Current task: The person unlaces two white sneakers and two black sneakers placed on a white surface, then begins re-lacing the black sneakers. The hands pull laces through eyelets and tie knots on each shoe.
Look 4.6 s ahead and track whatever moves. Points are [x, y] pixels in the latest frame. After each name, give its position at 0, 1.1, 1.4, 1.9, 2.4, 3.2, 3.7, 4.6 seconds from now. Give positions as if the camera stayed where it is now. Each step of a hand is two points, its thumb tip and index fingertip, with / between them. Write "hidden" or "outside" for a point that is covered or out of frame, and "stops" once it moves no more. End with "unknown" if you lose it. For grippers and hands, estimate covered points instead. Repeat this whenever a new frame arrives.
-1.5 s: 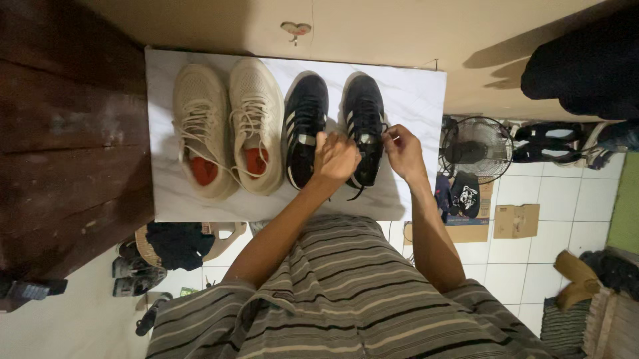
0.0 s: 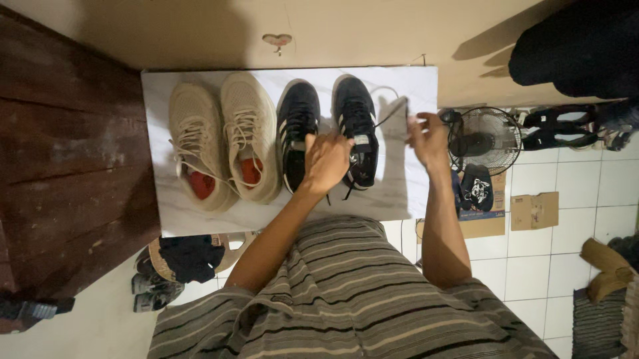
black shoelace: [369, 122] [361, 110] [364, 108] [360, 109] [359, 111] [361, 112] [364, 114] [382, 120]
left hand: [352, 144]/[343, 147] [335, 116]/[333, 113] [353, 130]/[342, 136] [338, 112]/[324, 119] [327, 131]/[326, 118] [351, 142]/[346, 140] [350, 141]/[345, 141] [349, 141]/[342, 142]
right hand: [412, 120]/[418, 118] [377, 150]/[383, 145] [377, 148]/[383, 145] [376, 148]/[382, 144] [377, 148]/[383, 145] [378, 127]/[382, 121] [379, 129]/[383, 128] [404, 126]/[407, 112]

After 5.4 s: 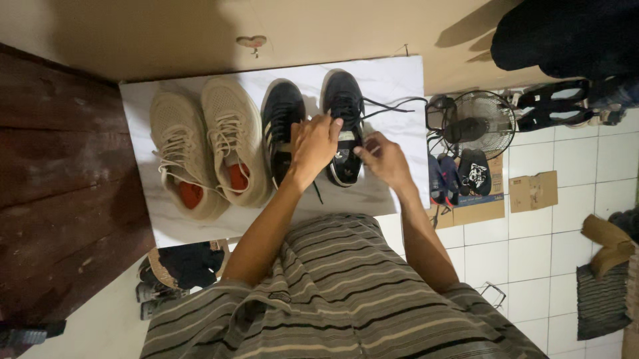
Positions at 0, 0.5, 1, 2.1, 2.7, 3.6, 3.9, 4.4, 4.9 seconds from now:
black shoelace: [361, 111] [362, 109] [359, 108] [352, 107] [349, 109] [346, 109] [348, 105] [354, 106] [362, 108]
left hand: [339, 122]/[331, 124] [331, 114]/[330, 109] [339, 121]/[330, 116] [339, 127]/[337, 119] [322, 118]/[324, 113] [337, 142]/[331, 130] [335, 141]/[329, 127] stops
right hand: [356, 149]/[366, 144] [362, 147]/[369, 141] [362, 144]/[369, 140] [363, 144]/[370, 140] [363, 144]/[370, 140] [355, 121]/[355, 118] [370, 105]/[369, 102] [378, 108]/[379, 104] [392, 105]/[393, 103]

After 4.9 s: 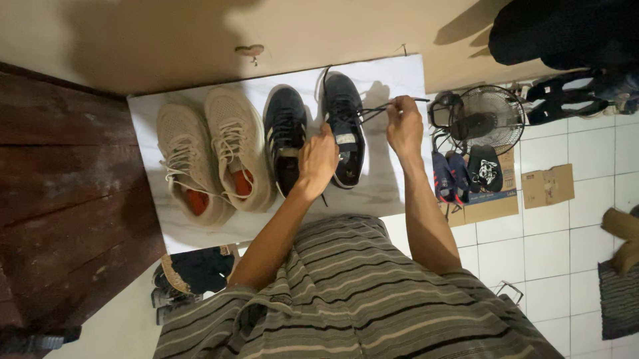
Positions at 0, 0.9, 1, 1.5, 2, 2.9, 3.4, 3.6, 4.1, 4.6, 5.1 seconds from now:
black sneaker with white stripes: [344, 130] [342, 130] [343, 130] [341, 130] [342, 130] [340, 128] [346, 132] [349, 138] stops
black shoelace: [361, 112] [352, 115] [357, 114] [377, 109] [372, 112] [369, 111] [366, 117] [364, 122] [360, 121] [348, 127] [353, 124]
left hand: [334, 144]/[324, 132] [334, 146]/[323, 132] [332, 145]/[323, 132] [330, 131]/[325, 122] [331, 124]/[331, 115] [333, 111]/[321, 123] [336, 127]/[332, 125] [321, 124]/[320, 112] [334, 145]/[339, 136] [287, 104]/[279, 103] [335, 148]/[345, 124]
right hand: [391, 107]/[392, 106] [360, 128]/[358, 121] [371, 128]/[368, 122] [422, 117]/[436, 106] [358, 152]/[363, 140] [360, 151]/[364, 137] [361, 156]/[366, 140] [367, 161]/[371, 147] [368, 162]/[372, 148] [371, 161]/[375, 147] [372, 160]/[377, 146]

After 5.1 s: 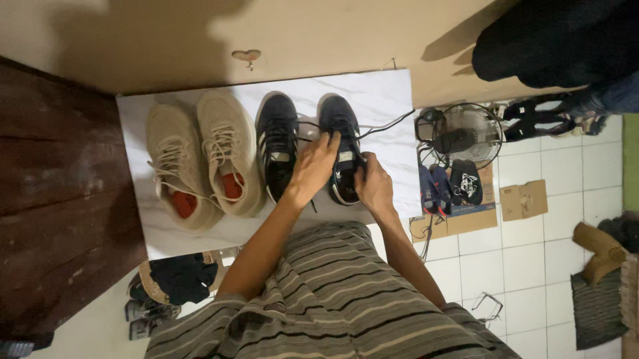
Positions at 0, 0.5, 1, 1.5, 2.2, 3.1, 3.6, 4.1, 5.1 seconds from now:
black shoelace: [342, 132] [337, 134] [338, 128] [338, 129] [345, 125] [350, 127] [368, 129] [356, 130] [370, 129]
left hand: [325, 154]/[334, 131] [293, 131]/[289, 112] [341, 154]/[323, 135] [336, 162]/[326, 137] [329, 166]/[325, 138] [330, 165]/[322, 141] stops
right hand: [360, 167]/[365, 153] [360, 168]/[363, 153] [356, 140]/[357, 135] [346, 141]/[349, 136] [367, 122]/[366, 123] [367, 132]/[365, 122] [395, 127]/[395, 124] [361, 141]/[360, 131] [379, 141]/[376, 129]

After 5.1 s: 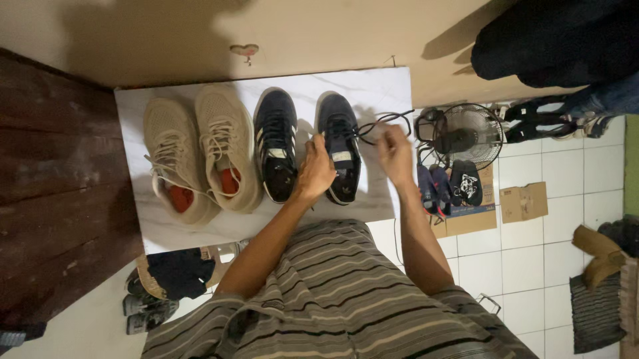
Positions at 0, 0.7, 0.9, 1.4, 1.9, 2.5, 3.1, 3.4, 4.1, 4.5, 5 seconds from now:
black shoelace: [372, 128] [371, 129] [370, 129] [366, 127] [366, 128] [366, 128] [357, 128] [361, 130] [352, 128] [348, 129] [342, 129]
left hand: [330, 160]/[320, 137] [338, 147]/[322, 134] [334, 138]/[327, 135] [322, 131]/[324, 125] [329, 133]/[325, 130] [328, 129]/[318, 129] [301, 107]/[301, 104] [320, 134]/[323, 123] [299, 124]/[307, 102] [300, 123]/[306, 120] [317, 136]/[325, 121]
right hand: [381, 140]/[379, 128] [378, 146]/[383, 140] [348, 160]/[358, 152] [358, 157]/[363, 148] [355, 158]/[361, 150] [354, 159]/[361, 147] [354, 156]/[361, 145] [354, 155]/[360, 148] [355, 155]/[360, 146] [355, 155]/[360, 146] [347, 148]/[360, 143]

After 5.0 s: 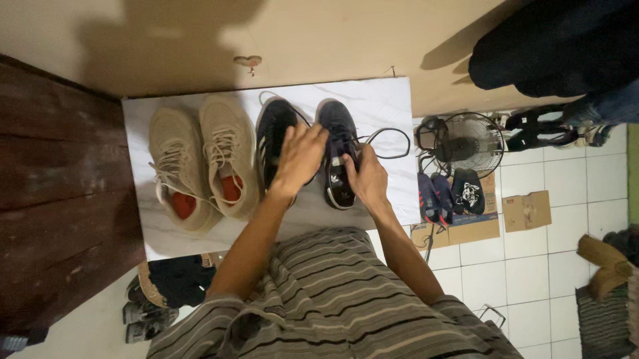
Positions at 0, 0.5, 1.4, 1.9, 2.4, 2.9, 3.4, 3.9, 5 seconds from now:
black shoelace: [341, 138] [321, 137] [335, 140] [335, 134] [334, 134] [337, 132] [339, 134] [339, 132] [377, 132]
left hand: [317, 145]/[324, 130] [244, 114]/[239, 106] [333, 156]/[322, 134] stops
right hand: [347, 156]/[359, 151] [354, 150]/[358, 148] [347, 142]/[349, 137] [353, 128]/[353, 123] [348, 139]/[349, 131] [361, 136]/[355, 127] [363, 125]/[364, 123] [356, 138]/[354, 133] [411, 122]/[415, 115]

